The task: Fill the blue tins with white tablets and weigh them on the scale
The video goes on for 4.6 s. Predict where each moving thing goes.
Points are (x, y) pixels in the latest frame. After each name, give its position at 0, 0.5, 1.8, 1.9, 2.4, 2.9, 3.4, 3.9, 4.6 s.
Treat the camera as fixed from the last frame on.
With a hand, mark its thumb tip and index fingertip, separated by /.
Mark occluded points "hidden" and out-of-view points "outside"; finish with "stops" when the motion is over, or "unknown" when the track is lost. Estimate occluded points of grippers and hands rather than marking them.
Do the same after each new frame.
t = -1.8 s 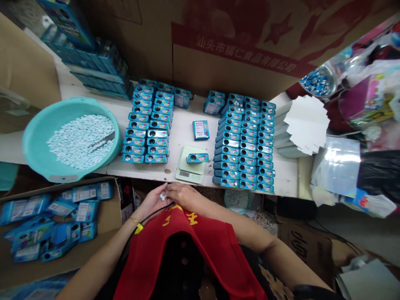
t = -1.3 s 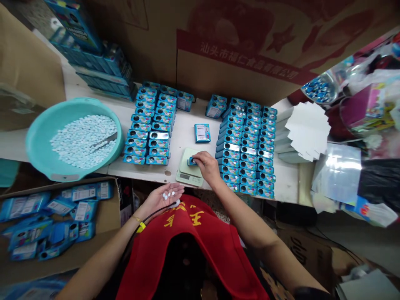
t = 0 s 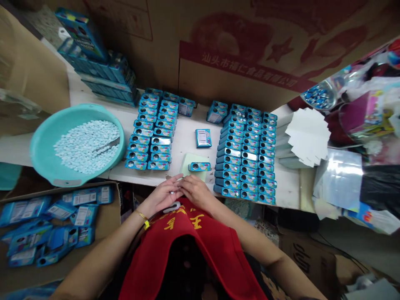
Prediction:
blue tin: (199, 167) (196, 159) (186, 112) stops
blue tin: (203, 137) (203, 137) (203, 137) (203, 137) (203, 145) (206, 145) (196, 170) stops
small handful of white tablets: (171, 193) (152, 197) (147, 207) (146, 207) (146, 208) (148, 205) (155, 202) (158, 207) hidden
left hand: (180, 189)/(185, 174) (159, 192)/(163, 177) (154, 201)/(152, 188) (154, 201)/(152, 187) (154, 202)/(153, 188) (156, 201)/(156, 185) (161, 195)/(164, 186) (162, 194)/(170, 190) (168, 191)/(175, 191)
right hand: (180, 189)/(175, 188) (200, 162)/(197, 152) (205, 142)/(205, 133) (208, 140)/(206, 134) (204, 153)/(202, 137) (212, 145)/(209, 146) (202, 175)/(200, 171) (164, 209)/(162, 208) (170, 205)/(166, 205)

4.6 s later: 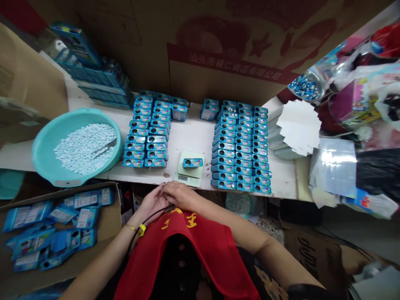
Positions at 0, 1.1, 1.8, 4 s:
blue tin: (193, 163) (193, 163) (189, 161) (178, 117)
left hand: (164, 185)/(170, 184) (152, 185)/(156, 181) (157, 178)/(158, 183) (153, 190)/(163, 189)
right hand: (166, 197)/(162, 197) (195, 160)/(192, 159) (193, 163)/(189, 153) (156, 200)/(155, 203)

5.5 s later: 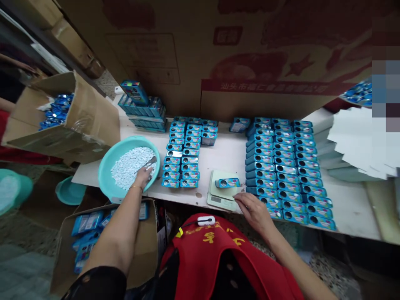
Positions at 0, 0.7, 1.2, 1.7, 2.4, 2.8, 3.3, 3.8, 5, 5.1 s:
blue tin: (228, 182) (228, 182) (228, 182) (228, 182) (228, 182) (228, 182) (228, 182) (228, 182) (207, 142) (209, 143)
handful of white tablets: hidden (159, 188) (189, 212) (208, 198) (206, 213) (201, 224) (201, 218) (206, 211) (174, 213) (173, 215)
left hand: (153, 167)/(151, 167) (155, 181)/(157, 179) (193, 205)/(197, 201) (208, 190)/(211, 189) (207, 205)/(210, 201) (202, 215)/(204, 214) (203, 209)/(205, 207) (208, 202)/(213, 199) (176, 205)/(177, 202) (175, 207)/(176, 203)
right hand: (238, 202)/(233, 198) (200, 216)/(195, 211) (195, 218)/(192, 214) (224, 196)/(219, 193) (234, 184)/(229, 181) (209, 223)/(203, 218) (210, 220)/(206, 218) (234, 185)/(231, 181) (212, 144)/(210, 139) (220, 138)/(216, 133)

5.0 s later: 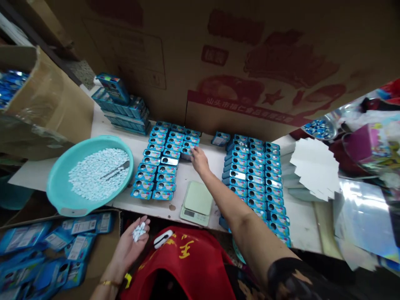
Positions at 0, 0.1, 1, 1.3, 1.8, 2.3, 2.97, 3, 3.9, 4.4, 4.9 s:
blue tin: (221, 139) (221, 139) (195, 197) stops
handful of white tablets: (139, 232) (138, 233) (165, 229) (165, 238) (166, 246) (177, 227) (173, 220) (171, 222) (149, 241) (149, 239) (158, 251)
left hand: (143, 222)/(145, 217) (142, 224)/(144, 219) (168, 220)/(173, 214) (168, 225)/(171, 226) (170, 234)/(172, 234) (180, 216)/(183, 213) (176, 210)/(181, 208) (175, 212)/(179, 210) (152, 227)/(152, 232) (153, 226)/(154, 229) (163, 234)/(171, 231)
right hand: (192, 156)/(190, 150) (200, 150)/(197, 145) (200, 206)/(197, 193) (172, 241)/(167, 232) (175, 247)/(172, 247) (191, 218)/(187, 218) (210, 189)/(207, 188) (211, 187)/(207, 185) (187, 188)/(184, 182) (196, 199)/(194, 195) (166, 250)/(162, 250)

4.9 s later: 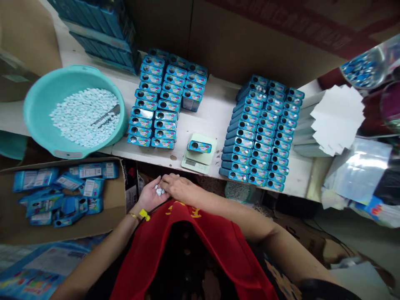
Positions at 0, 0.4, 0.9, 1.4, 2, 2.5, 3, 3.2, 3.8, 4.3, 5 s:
blue tin: (200, 147) (200, 147) (200, 147) (200, 147) (200, 147) (200, 147) (200, 147) (200, 147) (192, 133) (189, 107) (189, 107)
blue tin: (236, 176) (236, 176) (236, 176) (236, 176) (236, 176) (236, 176) (236, 176) (236, 176) (236, 172) (236, 168) (204, 155)
handful of white tablets: (159, 190) (164, 190) (168, 186) (165, 189) (168, 184) (167, 185) (166, 189) (166, 187) (155, 184) (148, 180) (163, 180)
left hand: (163, 178)/(171, 175) (169, 179)/(170, 179) (171, 178)/(175, 175) (171, 185)/(177, 173) (174, 176)/(182, 170) (171, 173)/(175, 174) (169, 175)/(177, 176) (169, 176)/(174, 178) (159, 174)/(162, 174) (153, 171)/(157, 169) (167, 171)/(171, 170)
right hand: (166, 189)/(163, 190) (169, 190)/(167, 190) (215, 164)/(216, 158) (173, 185)/(169, 184) (196, 152)/(192, 150) (176, 182)/(171, 179) (170, 191)/(164, 190) (191, 169)/(188, 166) (196, 136)/(195, 126) (230, 153)/(228, 148) (214, 161)/(210, 163)

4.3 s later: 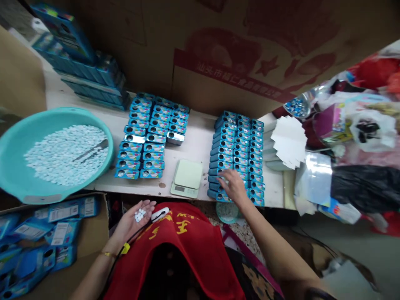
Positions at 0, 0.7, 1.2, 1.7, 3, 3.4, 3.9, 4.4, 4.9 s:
blue tin: (223, 192) (195, 185) (191, 178) stops
handful of white tablets: (139, 215) (155, 213) (148, 214) (146, 214) (161, 222) (166, 216) (163, 216) (163, 214) (157, 220)
left hand: (144, 204)/(148, 201) (159, 202)/(163, 201) (151, 203)/(155, 200) (150, 203)/(154, 200) (167, 207)/(168, 209) (170, 204)/(175, 204) (167, 204)/(174, 203) (165, 203)/(173, 201) (161, 204)/(162, 209)
right hand: (216, 179)/(214, 174) (203, 188)/(200, 189) (209, 178)/(206, 174) (203, 178)/(200, 174) (168, 224)/(164, 220) (183, 207)/(177, 204) (188, 177)/(183, 175) (192, 177)/(185, 174) (164, 219)/(161, 221)

